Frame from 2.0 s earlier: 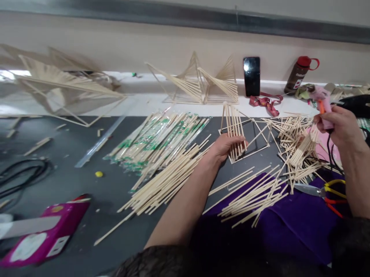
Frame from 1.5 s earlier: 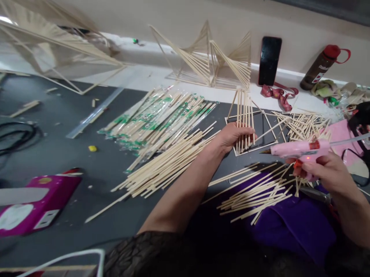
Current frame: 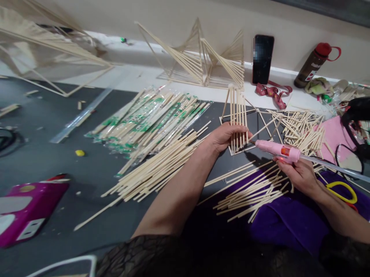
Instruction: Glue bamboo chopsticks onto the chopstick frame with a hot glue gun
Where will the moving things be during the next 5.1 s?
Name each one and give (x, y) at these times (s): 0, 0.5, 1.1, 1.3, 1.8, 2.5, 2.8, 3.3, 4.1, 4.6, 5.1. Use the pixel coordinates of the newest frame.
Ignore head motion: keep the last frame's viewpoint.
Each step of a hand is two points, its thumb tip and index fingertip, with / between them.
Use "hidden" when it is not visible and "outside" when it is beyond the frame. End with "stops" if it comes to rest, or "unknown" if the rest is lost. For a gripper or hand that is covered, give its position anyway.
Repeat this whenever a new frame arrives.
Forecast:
pink hot glue gun: (281, 152) (277, 151) (279, 151) (278, 152) (280, 150) (279, 150) (278, 151) (323, 118) (307, 106) (301, 111) (300, 111)
right hand: (278, 161)/(274, 159) (276, 161)/(273, 161) (276, 162)/(273, 155) (275, 162)/(272, 150) (276, 161)/(272, 151) (276, 162)/(272, 154) (276, 161)/(273, 159) (320, 127)/(316, 132) (307, 104)/(305, 108) (302, 114)/(303, 115) (249, 147)/(250, 144)

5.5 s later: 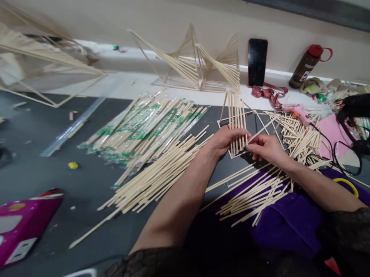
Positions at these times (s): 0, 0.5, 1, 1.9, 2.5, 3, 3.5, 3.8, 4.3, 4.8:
right hand: (245, 148)/(247, 146) (245, 147)/(246, 150) (246, 146)/(247, 151) (247, 146)/(247, 150) (280, 129)/(285, 138) (241, 97)/(240, 98) (236, 100)/(236, 104) stops

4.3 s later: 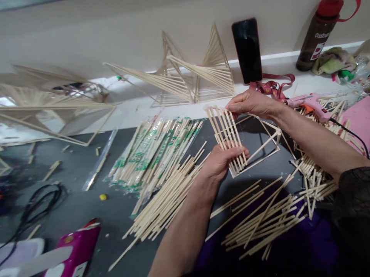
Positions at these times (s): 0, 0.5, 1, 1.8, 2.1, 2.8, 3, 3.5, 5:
small chopstick frame with parallel slats: (239, 138) (239, 138) (239, 138) (239, 138) (239, 138) (239, 137) (239, 137) (239, 139) (245, 148)
left hand: (246, 150)/(246, 152) (246, 150)/(246, 153) (247, 150)/(246, 152) (247, 150)/(246, 152) (247, 150)/(246, 152) (246, 150)/(245, 151) (245, 150)/(244, 148) (244, 149)/(244, 145) (244, 149)/(242, 143)
right hand: (226, 110)/(229, 115) (227, 110)/(229, 115) (227, 110)/(229, 115) (227, 109)/(229, 115) (226, 108)/(229, 116) (226, 109)/(230, 116) (225, 107)/(229, 115) (228, 97)/(227, 103) outside

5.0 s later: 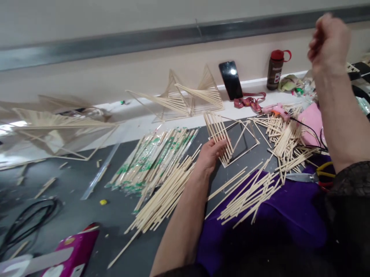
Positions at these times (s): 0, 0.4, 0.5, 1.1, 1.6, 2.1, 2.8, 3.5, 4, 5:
small chopstick frame with parallel slats: (228, 138) (233, 140) (233, 140) (235, 143) (235, 143) (236, 144) (235, 144) stops
left hand: (228, 140)/(228, 139) (213, 141)/(208, 133) (223, 138)/(221, 129) (250, 128)/(254, 117) (250, 124)/(254, 119) (252, 124)/(253, 119) (254, 125)/(252, 119) (255, 125)/(252, 121) (252, 125)/(250, 120) (251, 125)/(248, 121)
right hand: (315, 29)/(313, 33) (273, 108)/(274, 107) (265, 120)/(264, 118) (256, 122)/(252, 114) (279, 98)/(283, 106) unknown

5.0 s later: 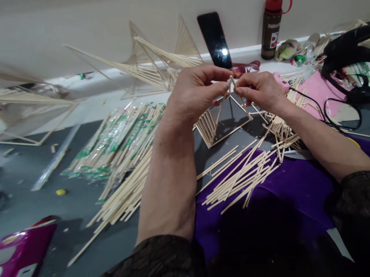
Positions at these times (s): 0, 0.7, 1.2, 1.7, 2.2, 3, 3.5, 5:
left hand: (239, 84)/(236, 80) (237, 88)/(237, 81) (233, 87)/(233, 82) (231, 84)/(230, 79) (227, 84)/(228, 77) (231, 84)/(228, 77) (227, 84)/(228, 77) (232, 83)/(229, 77)

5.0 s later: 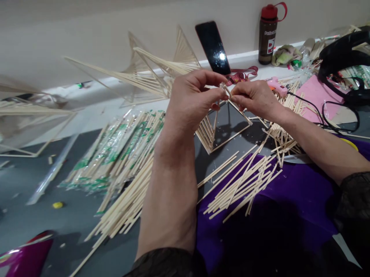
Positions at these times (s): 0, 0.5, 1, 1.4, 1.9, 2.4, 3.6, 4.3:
pink hot glue gun: (276, 87) (276, 87) (273, 84) (272, 83) (274, 48) (260, 49) (251, 68) (251, 65)
small chopstick frame with parallel slats: (218, 122) (216, 122) (218, 124) (215, 121) (213, 120) (214, 121) (211, 121) (209, 121)
left hand: (230, 91)/(227, 85) (229, 93)/(227, 87) (234, 95)/(230, 88) (230, 96)/(229, 88) (230, 95)/(230, 88) (228, 96)/(228, 88) stops
right hand: (232, 98)/(232, 103) (234, 97)/(233, 103) (235, 95)/(233, 98) (276, 85)/(280, 85) (276, 72)/(280, 66) (269, 64)/(266, 62) (257, 80)/(261, 83) (259, 76)/(261, 81)

